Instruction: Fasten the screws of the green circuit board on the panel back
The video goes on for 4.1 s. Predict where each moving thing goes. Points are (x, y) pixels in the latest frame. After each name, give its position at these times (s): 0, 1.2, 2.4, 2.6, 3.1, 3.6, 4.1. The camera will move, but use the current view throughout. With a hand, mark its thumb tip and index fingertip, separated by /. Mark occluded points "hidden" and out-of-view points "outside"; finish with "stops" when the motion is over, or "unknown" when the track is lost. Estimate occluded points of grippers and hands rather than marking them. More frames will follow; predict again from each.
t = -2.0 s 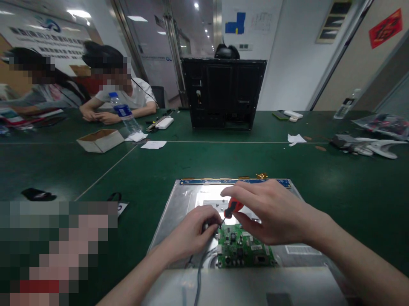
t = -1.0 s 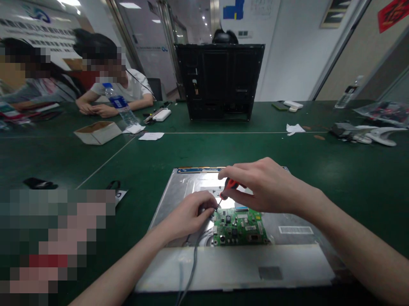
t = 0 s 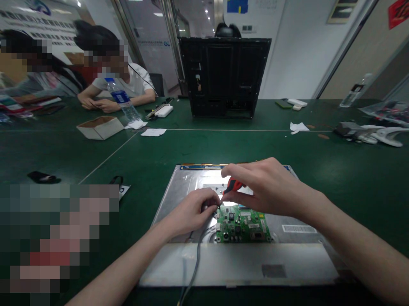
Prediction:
right hand: (226, 193)/(225, 183) (234, 197)/(226, 189) (230, 190)/(228, 186) (231, 190)/(229, 187) (231, 191)/(230, 187) (227, 194)/(227, 182) (233, 194)/(226, 187)

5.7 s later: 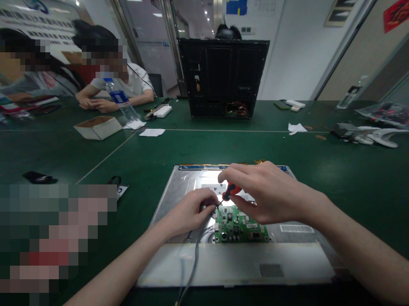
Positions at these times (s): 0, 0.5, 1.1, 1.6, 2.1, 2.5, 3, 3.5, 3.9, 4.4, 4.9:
right hand: (233, 197)/(224, 190) (228, 197)/(225, 189) (228, 194)/(225, 188) (226, 192)/(224, 184) (226, 192)/(223, 186) (231, 198)/(224, 189) (232, 193)/(222, 187) (232, 194)/(220, 185) (226, 195)/(222, 185) (226, 193)/(220, 183) (229, 194)/(221, 187)

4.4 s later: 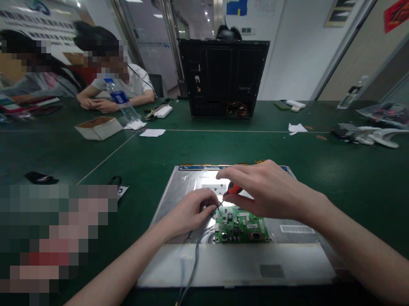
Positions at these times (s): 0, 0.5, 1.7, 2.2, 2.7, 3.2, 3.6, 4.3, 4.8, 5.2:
right hand: (226, 193)/(221, 184) (230, 194)/(222, 187) (232, 195)/(223, 189) (234, 198)/(224, 192) (230, 197)/(225, 190) (226, 194)/(225, 187) (233, 198)/(224, 190) (221, 197)/(230, 187) (227, 195)/(221, 186) (222, 197)/(226, 190)

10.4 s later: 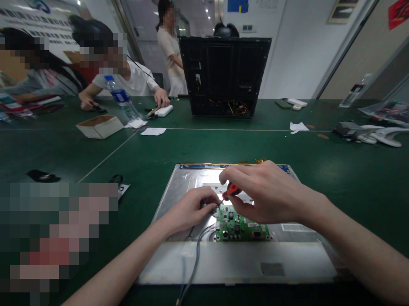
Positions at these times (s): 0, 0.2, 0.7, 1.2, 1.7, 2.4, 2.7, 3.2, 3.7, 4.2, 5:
right hand: (231, 195)/(225, 189) (225, 197)/(226, 190) (225, 195)/(224, 186) (226, 193)/(224, 183) (226, 192)/(224, 185) (227, 192)/(222, 182) (226, 193)/(223, 182) (228, 190)/(222, 181) (230, 191)/(223, 181) (230, 194)/(225, 185) (232, 194)/(225, 187)

